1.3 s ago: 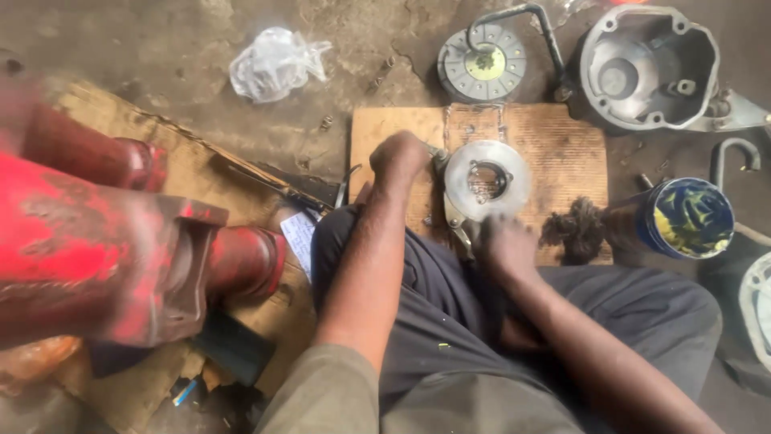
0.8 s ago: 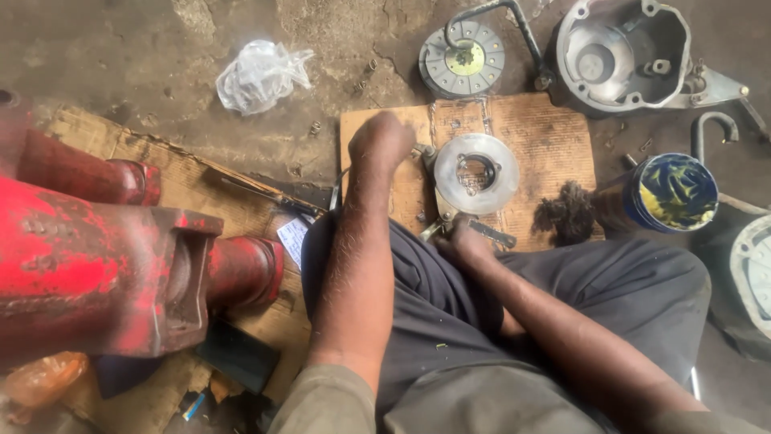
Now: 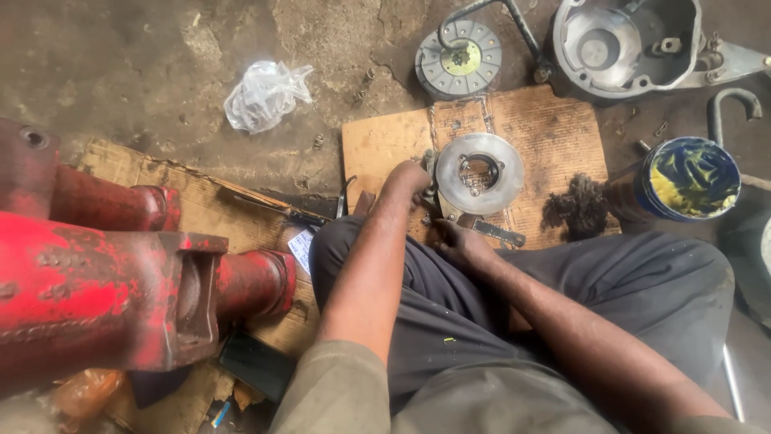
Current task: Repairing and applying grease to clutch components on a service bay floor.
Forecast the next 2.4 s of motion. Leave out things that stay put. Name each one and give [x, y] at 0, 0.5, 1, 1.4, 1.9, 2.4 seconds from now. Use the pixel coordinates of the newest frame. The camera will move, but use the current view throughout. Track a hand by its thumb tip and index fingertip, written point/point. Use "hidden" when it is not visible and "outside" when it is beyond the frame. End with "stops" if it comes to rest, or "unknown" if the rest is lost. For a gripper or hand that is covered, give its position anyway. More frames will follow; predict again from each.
dark greasy rag: [577, 207] [577, 207] [553, 205] [508, 271] [512, 229] [558, 217]
metal linkage arm of clutch plate: [434, 223] [445, 240] stops
left hand: [426, 184]/[425, 191] [423, 167]/[414, 171] [483, 167]/[486, 174] [522, 208]/[526, 237] [521, 192]/[537, 210] [439, 159]/[419, 157]
right hand: [439, 243]/[435, 216] [495, 235]/[497, 217] [552, 197]/[559, 192] [546, 316]/[530, 258] [513, 269]/[516, 215] [562, 208]/[568, 201]

